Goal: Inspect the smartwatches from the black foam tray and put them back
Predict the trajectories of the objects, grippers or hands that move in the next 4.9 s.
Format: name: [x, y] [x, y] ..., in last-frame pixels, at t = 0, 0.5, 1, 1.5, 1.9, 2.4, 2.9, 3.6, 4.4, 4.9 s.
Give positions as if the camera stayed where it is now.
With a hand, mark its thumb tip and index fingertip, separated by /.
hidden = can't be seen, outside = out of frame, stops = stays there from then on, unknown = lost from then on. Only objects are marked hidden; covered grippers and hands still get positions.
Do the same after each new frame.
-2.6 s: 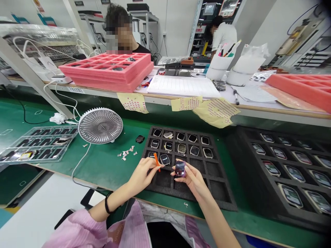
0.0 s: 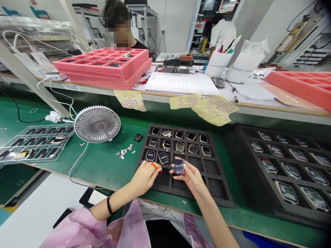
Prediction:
purple smartwatch: [178, 167] [177, 167] [178, 166] [178, 167] [178, 167] [181, 165] [179, 160] stops
orange pry tool: [156, 166] [155, 166] [159, 163] [162, 166] [154, 160] [142, 162] [140, 164] [140, 166] [137, 163] [137, 165]
left hand: [158, 168]/[161, 173] [161, 170]/[163, 176] [165, 170]/[166, 174] [167, 170]/[168, 173] [161, 166]/[160, 170] [142, 158]/[143, 169] [139, 160]/[141, 168] [139, 162]/[141, 169] [138, 160]/[140, 166] [137, 163]/[139, 170]
right hand: [182, 164]/[175, 158] [183, 164]/[175, 158] [182, 164]/[175, 158] [182, 164]/[175, 158] [182, 164]/[175, 158] [183, 159]/[177, 154] [179, 158]/[176, 152] [179, 160]/[179, 153] stops

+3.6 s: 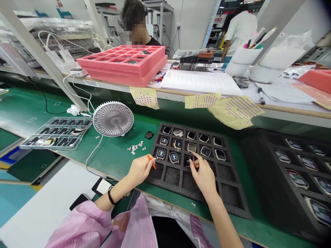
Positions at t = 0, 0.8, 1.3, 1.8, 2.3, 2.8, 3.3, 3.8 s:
left hand: [151, 159]/[152, 165] [150, 156]/[151, 163] [150, 159]/[150, 166] [150, 162]/[151, 169] [153, 165]/[153, 172] [155, 163]/[155, 170] [156, 161]/[156, 168] [157, 162]/[158, 168]

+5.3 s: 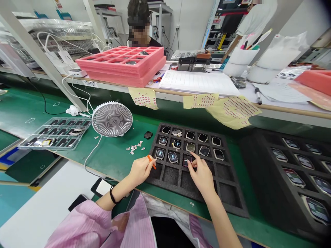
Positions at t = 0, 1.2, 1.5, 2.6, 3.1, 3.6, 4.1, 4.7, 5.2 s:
purple smartwatch: [187, 161] [179, 157] stops
orange pry tool: [152, 163] [133, 152] [136, 147] [143, 140] [139, 138] [133, 145] [133, 147] [151, 140] [151, 138]
silver smartwatch: [165, 130] [161, 128] [156, 125] [123, 123] [119, 123] [153, 123] stops
silver smartwatch: [177, 133] [177, 133] [177, 133] [177, 133] [177, 133] [177, 133] [175, 131] [161, 131] [156, 135]
left hand: [153, 160]/[154, 167] [134, 152]/[138, 156] [136, 147]/[141, 151] [142, 139]/[146, 149] [143, 135]/[143, 144] [138, 143]/[137, 152] [137, 147]/[136, 151] [148, 141]/[153, 148] [148, 139]/[151, 149]
right hand: [189, 161]/[190, 153] [167, 129]/[168, 131] [157, 129]/[160, 129] [141, 127]/[146, 134] [141, 129]/[144, 131] [161, 125]/[161, 126] [174, 128]/[177, 132] [160, 126]/[160, 126] [151, 128]/[155, 133]

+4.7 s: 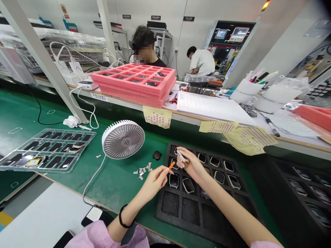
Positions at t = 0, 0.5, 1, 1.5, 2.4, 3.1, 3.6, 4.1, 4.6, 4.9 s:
orange pry tool: [171, 167] [171, 166] [170, 166] [170, 168] [159, 166] [141, 171] [143, 171] [145, 172] stops
silver smartwatch: [182, 157] [178, 163] [176, 163] [176, 166] [172, 169] [187, 152] stops
left hand: [169, 169]/[172, 176] [170, 167]/[172, 178] [169, 167]/[171, 178] [170, 169]/[172, 180] [166, 166]/[164, 176] [147, 170]/[143, 181] [146, 171]/[144, 178] [148, 172]/[146, 179] stops
right hand: [181, 151]/[178, 150] [173, 154]/[175, 159] [172, 153]/[173, 159] [173, 156]/[167, 156] [167, 162]/[165, 160] [186, 147]/[184, 147] [177, 151]/[178, 150] [177, 153]/[173, 151] [189, 149]/[187, 149] [199, 153]/[204, 157]

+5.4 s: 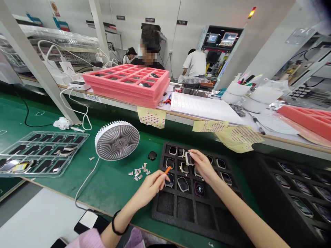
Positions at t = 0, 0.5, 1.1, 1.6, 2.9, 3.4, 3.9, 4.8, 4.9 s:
orange pry tool: [167, 171] [175, 171] [176, 174] [159, 165] [157, 194] [157, 198] [160, 197] [190, 180] [189, 180]
silver smartwatch: [189, 158] [181, 168] [177, 172] [186, 161] [199, 155] stops
silver smartwatch: [209, 159] [209, 159] [209, 159] [209, 159] [209, 159] [210, 159] [212, 159] [194, 177] [194, 176]
left hand: [165, 173]/[167, 181] [175, 172]/[175, 185] [174, 175]/[176, 188] [161, 164]/[162, 173] [161, 191]/[161, 199] [160, 199]/[161, 207] [163, 197]/[163, 205] [190, 182]/[190, 195] [189, 182]/[190, 195]
right hand: [190, 153]/[188, 152] [176, 157]/[177, 162] [169, 167]/[171, 172] [184, 152]/[184, 153] [195, 154]/[194, 149] [202, 154]/[201, 152] [205, 156]/[211, 157] [191, 165]/[192, 171] [190, 165]/[192, 172]

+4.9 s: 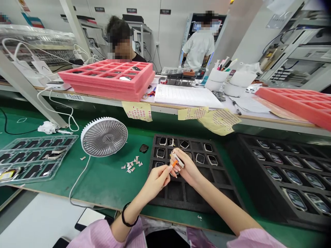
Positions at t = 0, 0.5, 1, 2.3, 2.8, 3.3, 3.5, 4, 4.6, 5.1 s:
orange pry tool: [174, 165] [173, 166] [164, 161] [134, 167] [134, 168] [136, 171] [137, 171] [152, 167] [176, 166] [176, 166]
silver smartwatch: [177, 161] [176, 163] [173, 165] [197, 146] stops
silver smartwatch: [208, 147] [208, 147] [208, 147] [208, 147] [208, 147] [208, 147] [208, 146] [206, 144] [181, 162] [178, 164]
left hand: [173, 166]/[175, 178] [172, 168]/[174, 180] [168, 164]/[167, 175] [139, 166]/[138, 170] [139, 167]/[139, 172] [141, 169]/[139, 177] [143, 170]/[140, 178] [154, 170]/[156, 174] [176, 167]/[176, 178] [175, 168]/[176, 181]
right hand: [173, 151]/[176, 157] [172, 154]/[173, 160] [169, 155]/[171, 162] unknown

